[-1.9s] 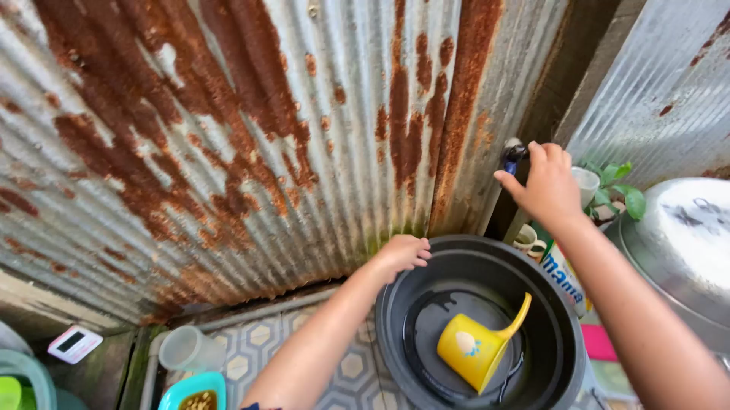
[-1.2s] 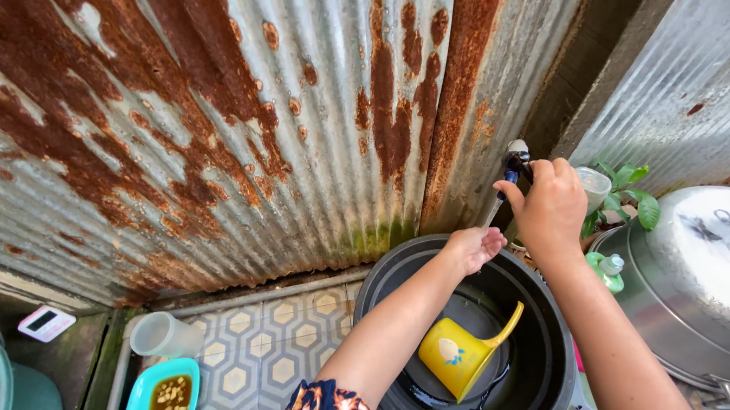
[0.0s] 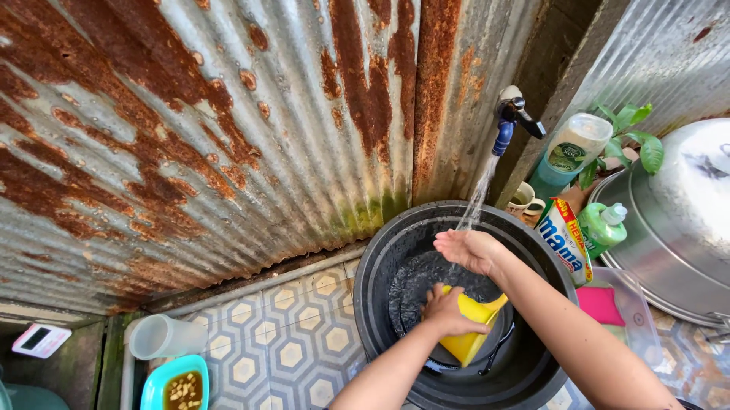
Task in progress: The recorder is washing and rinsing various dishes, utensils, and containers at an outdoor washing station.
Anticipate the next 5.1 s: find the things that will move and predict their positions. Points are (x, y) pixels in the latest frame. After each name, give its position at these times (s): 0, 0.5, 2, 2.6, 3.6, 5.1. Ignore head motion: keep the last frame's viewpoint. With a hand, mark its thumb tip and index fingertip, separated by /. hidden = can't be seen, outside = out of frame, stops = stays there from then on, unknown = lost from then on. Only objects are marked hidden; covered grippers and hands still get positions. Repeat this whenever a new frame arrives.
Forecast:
yellow plastic water dipper: (468, 325) (481, 275) (431, 273) (409, 246) (334, 286) (338, 284)
left hand: (485, 332)/(458, 286) (471, 307)/(474, 253) (382, 268)/(390, 269) (408, 281)/(422, 278) (372, 314)/(338, 305) (376, 312)/(350, 306)
right hand: (451, 231)/(439, 237) (466, 246)/(470, 228) (468, 295)/(467, 289) (421, 298)/(423, 290) (423, 267)/(434, 245) (468, 285)/(469, 273)

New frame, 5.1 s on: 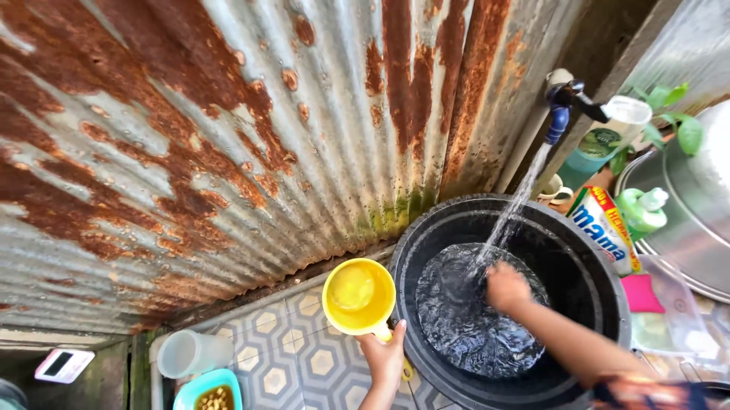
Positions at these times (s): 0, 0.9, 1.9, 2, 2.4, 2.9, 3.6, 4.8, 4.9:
yellow plastic water dipper: (359, 296) (353, 309) (419, 334) (413, 338) (366, 315) (408, 293) (472, 272) (467, 302) (467, 302)
large black plastic basin: (510, 304) (522, 317) (563, 332) (573, 344) (521, 327) (516, 321) (506, 323) stops
clear rectangular plastic container: (662, 310) (662, 310) (662, 310) (662, 310) (662, 310) (662, 310) (636, 305) (679, 316) (606, 326)
pink sponge: (641, 294) (641, 294) (641, 294) (641, 294) (641, 294) (634, 293) (626, 293) (636, 290) (561, 299)
left hand: (403, 322)/(373, 318) (394, 335)/(368, 329) (441, 369)/(446, 365) (429, 367)/(430, 363) (397, 354)/(362, 339) (422, 347)/(407, 328) (477, 303)/(461, 288) (472, 307)/(460, 287) (445, 312)/(445, 299)
right hand: (494, 285)/(493, 272) (634, 287)/(653, 293) (571, 182)/(565, 183) (589, 189)/(583, 190) (642, 289)/(640, 288) (620, 312)/(619, 303) (671, 327)/(679, 338) outside (694, 314)/(671, 307)

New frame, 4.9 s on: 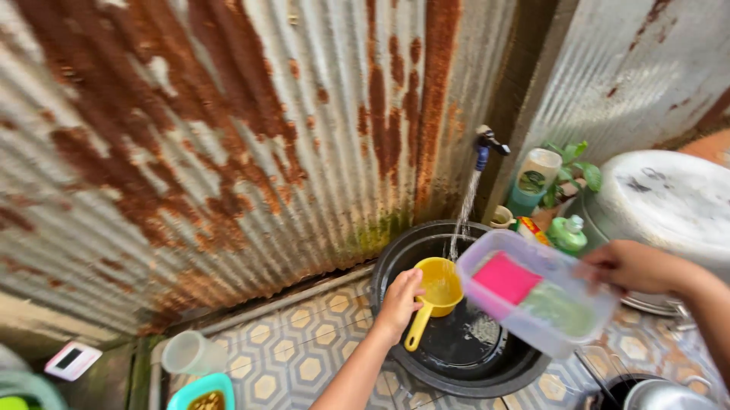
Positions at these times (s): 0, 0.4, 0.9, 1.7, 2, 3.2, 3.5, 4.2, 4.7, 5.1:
yellow plastic water dipper: (437, 287) (437, 287) (437, 287) (447, 258) (443, 249) (320, 292) (314, 306) (440, 267) (436, 278) (436, 279)
clear rectangular plastic container: (536, 293) (354, 331) (304, 343) (314, 336) (320, 330) (317, 344) (319, 354) (327, 311) (312, 316) (316, 329)
pink sponge: (506, 278) (336, 331) (304, 351) (322, 337) (328, 332) (338, 352) (341, 358) (317, 306) (341, 336) (340, 352)
left hand: (419, 275)/(421, 272) (313, 329)/(319, 342) (294, 371)/(302, 379) (303, 361)/(295, 362) (320, 361)/(318, 362) (337, 343)/(347, 331) (341, 388)/(353, 341) (315, 293)/(316, 288) (348, 336)/(345, 326) (356, 358)/(346, 333)
right hand: (588, 277)/(576, 276) (394, 292)/(391, 292) (434, 296)/(443, 315) (454, 267)/(452, 270) (453, 260)/(451, 263) (358, 332)/(355, 315) (361, 342)/(352, 332) (447, 289)/(446, 291) (436, 303)/(439, 304) (438, 309)/(438, 310)

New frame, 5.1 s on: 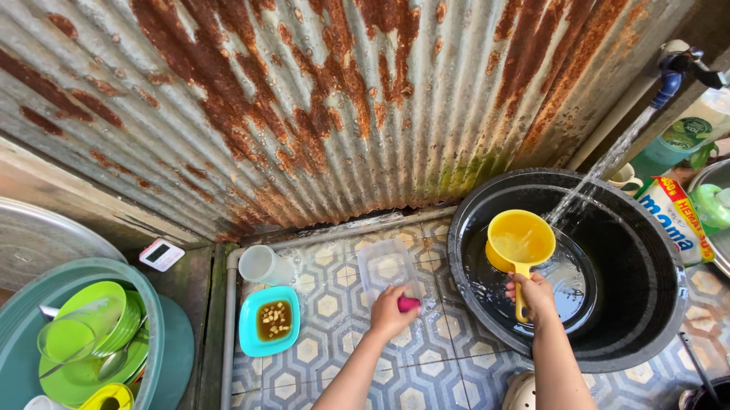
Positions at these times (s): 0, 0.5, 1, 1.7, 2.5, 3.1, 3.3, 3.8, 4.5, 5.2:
yellow plastic water dipper: (519, 243) (524, 240) (522, 241) (520, 241) (526, 245) (550, 232) (514, 217) (412, 255) (507, 216) (512, 250)
clear rectangular plastic container: (389, 277) (389, 277) (389, 277) (389, 277) (389, 277) (389, 277) (389, 277) (393, 300) (390, 272) (391, 274)
pink sponge: (407, 304) (388, 292) (388, 292) (388, 292) (388, 292) (388, 292) (388, 292) (396, 304) (405, 291) (390, 275)
left hand: (418, 311)/(410, 284) (387, 282)/(411, 260) (394, 289)/(410, 260) (404, 288)/(414, 258) (392, 295)/(389, 279) (372, 283)/(366, 271) (387, 260)/(388, 251) (417, 292)/(418, 280) (408, 297)/(413, 276) (390, 273)/(391, 257)
right hand: (511, 273)/(511, 275) (514, 272)/(515, 273) (513, 272)/(514, 273) (512, 273)/(512, 272) (513, 273)/(511, 274) (537, 264)/(539, 263) (525, 268)/(529, 266) (451, 304)/(446, 295) (519, 272)/(530, 266) (513, 284)/(519, 291)

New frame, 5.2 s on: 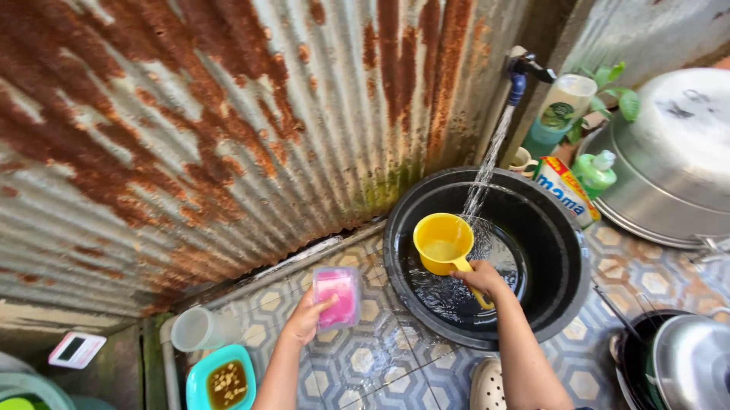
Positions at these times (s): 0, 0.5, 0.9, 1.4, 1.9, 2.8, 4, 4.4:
clear rectangular plastic container: (336, 297) (347, 301) (352, 312) stops
pink sponge: (334, 298) (375, 323) (373, 336) stops
Mama Lemon dish soap pouch: (565, 194) (584, 190) (576, 196) (612, 142) (341, 328) (356, 328) stops
left hand: (336, 296)/(335, 280) (366, 338)/(373, 314) (387, 353)/(368, 307) (357, 315)/(343, 298) (372, 328)/(337, 291) (386, 325)/(385, 306) (381, 321)/(386, 304) (377, 320)/(388, 302)
right hand: (453, 274)/(461, 279) (580, 204)/(627, 196) (604, 200)/(606, 205) (655, 101)/(631, 102) (383, 260)/(391, 260) (334, 261)/(339, 246) (336, 253)/(339, 242) (333, 250)/(340, 242)

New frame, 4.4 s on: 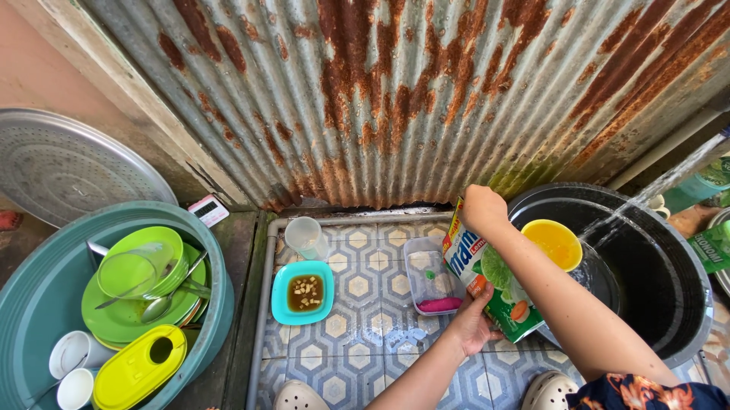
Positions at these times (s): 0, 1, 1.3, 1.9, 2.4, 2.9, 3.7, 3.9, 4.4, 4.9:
Mama Lemon dish soap pouch: (490, 273) (490, 272) (488, 270) (486, 269) (486, 269) (487, 269) (488, 270) (491, 273) (500, 291) (579, 252)
left hand: (488, 285)/(487, 277) (485, 283)/(488, 276) (483, 282)/(487, 275) (483, 282)/(487, 276) (484, 282)/(490, 276) (484, 282)/(488, 275) (484, 283)/(487, 275) (487, 285)/(488, 276) (498, 309)/(474, 277) (479, 291)/(441, 246)
right hand: (464, 210)/(471, 206) (465, 207)/(467, 202) (461, 204)/(463, 202) (459, 204)/(460, 202) (461, 204)/(461, 202) (460, 206)/(463, 203) (464, 206)/(467, 203) (466, 208)/(470, 203) (492, 246)/(497, 238) (620, 223)/(618, 221)

